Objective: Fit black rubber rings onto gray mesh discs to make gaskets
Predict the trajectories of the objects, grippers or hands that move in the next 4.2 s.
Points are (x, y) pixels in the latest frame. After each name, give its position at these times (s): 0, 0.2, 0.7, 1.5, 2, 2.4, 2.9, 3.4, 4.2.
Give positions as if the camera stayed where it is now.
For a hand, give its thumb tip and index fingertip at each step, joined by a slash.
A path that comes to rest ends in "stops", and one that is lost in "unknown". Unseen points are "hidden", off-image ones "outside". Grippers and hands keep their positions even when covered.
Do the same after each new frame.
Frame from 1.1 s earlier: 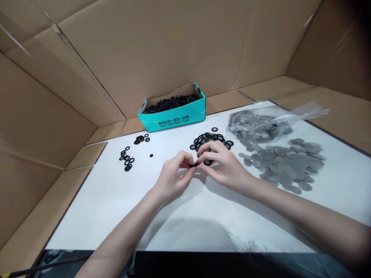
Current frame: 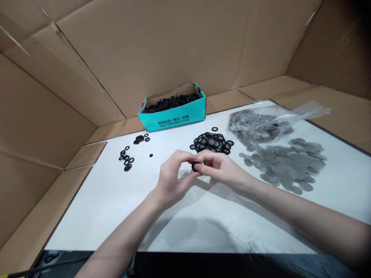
black rubber ring with mesh insert: (196, 166) (196, 166) (196, 166) (210, 146) (212, 141) (212, 140) hidden hidden hidden
left hand: (202, 171)/(197, 160) (203, 171)/(198, 161) (197, 170)/(203, 160) (191, 166)/(193, 150) (154, 147)/(157, 144) (135, 158)/(140, 151) (131, 161)/(139, 154) (129, 159)/(137, 151) (148, 149)/(152, 143)
right hand: (193, 166)/(196, 170) (193, 166)/(197, 169) (194, 165)/(197, 169) (209, 146)/(208, 148) (215, 140)/(214, 140) (219, 138)/(217, 141) (259, 142)/(261, 144) (257, 149)/(258, 149) (252, 140)/(253, 145)

